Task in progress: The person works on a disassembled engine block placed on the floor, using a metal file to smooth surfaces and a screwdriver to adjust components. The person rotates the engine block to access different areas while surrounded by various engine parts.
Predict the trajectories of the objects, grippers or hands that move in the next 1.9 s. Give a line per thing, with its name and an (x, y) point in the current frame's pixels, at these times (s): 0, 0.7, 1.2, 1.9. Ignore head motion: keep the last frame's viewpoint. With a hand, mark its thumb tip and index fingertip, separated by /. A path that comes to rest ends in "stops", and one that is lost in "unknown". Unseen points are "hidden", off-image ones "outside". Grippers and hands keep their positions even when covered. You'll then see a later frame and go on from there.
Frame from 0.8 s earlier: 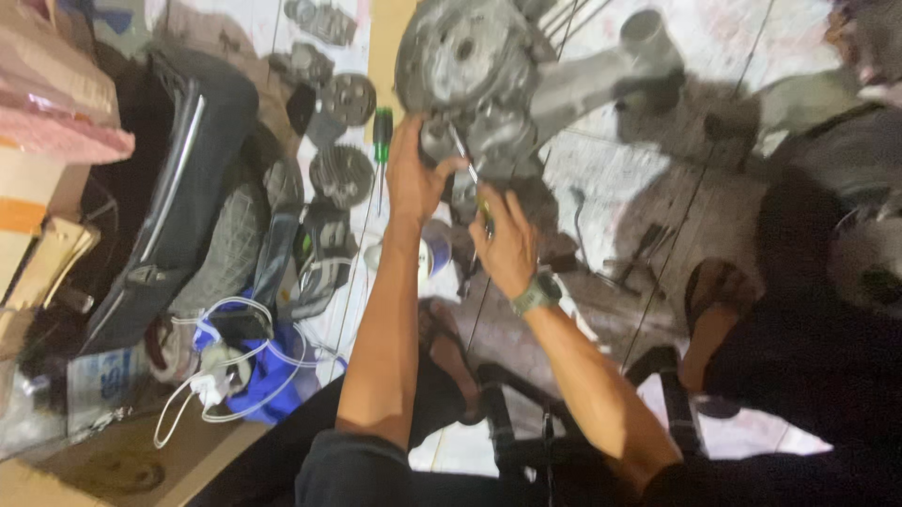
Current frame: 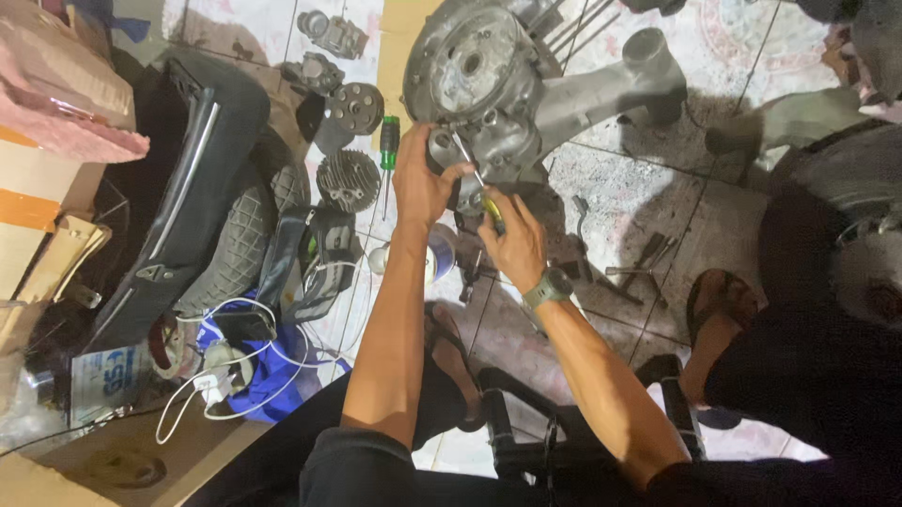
yellow-handled screwdriver: (483, 193) (490, 211) (485, 219) (482, 218)
left hand: (476, 165)/(436, 123) (461, 154)/(456, 150) (375, 178)/(367, 162) (476, 176)/(442, 119)
right hand: (487, 215)/(483, 190) (490, 231)/(489, 209) (490, 242)/(490, 219) (483, 249)/(477, 219)

